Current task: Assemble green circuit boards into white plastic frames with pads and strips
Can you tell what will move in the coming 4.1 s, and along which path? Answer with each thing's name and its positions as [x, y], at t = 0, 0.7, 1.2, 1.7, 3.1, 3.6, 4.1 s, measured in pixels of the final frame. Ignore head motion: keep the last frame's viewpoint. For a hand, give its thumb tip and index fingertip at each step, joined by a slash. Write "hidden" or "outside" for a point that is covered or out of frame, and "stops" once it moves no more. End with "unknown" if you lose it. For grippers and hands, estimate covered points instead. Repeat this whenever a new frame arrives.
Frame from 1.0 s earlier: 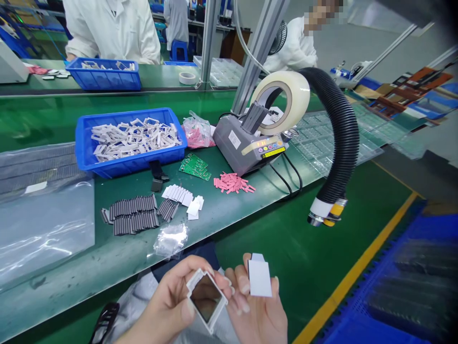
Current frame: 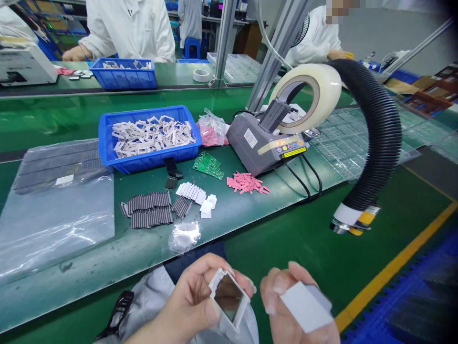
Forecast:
white plastic frame with dark screen: [230, 299] [293, 248] [326, 268] [328, 260] [235, 302] [237, 320] [237, 284]
white tabbed pad: [306, 306] [324, 245] [336, 259] [338, 260] [290, 292] [282, 280] [275, 270]
left hand: [220, 311]/[231, 276] [286, 238]/[302, 245] [318, 249]/[335, 263] [323, 246]/[337, 260] [223, 305]/[239, 270] [226, 332]/[238, 282] [227, 288]/[246, 263]
right hand: [315, 314]/[291, 271] [329, 247]/[315, 236] [339, 260]/[325, 250] [339, 261]/[326, 250] [303, 296]/[280, 277] unknown

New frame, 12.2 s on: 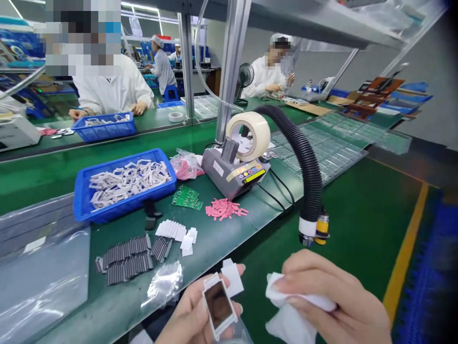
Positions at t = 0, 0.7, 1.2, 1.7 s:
white wiping cloth: [295, 308] [245, 310] [235, 307] [268, 297]
right hand: [285, 286]/[277, 290] [238, 296]/[231, 311] [236, 304]/[221, 304] [264, 287]/[257, 292]

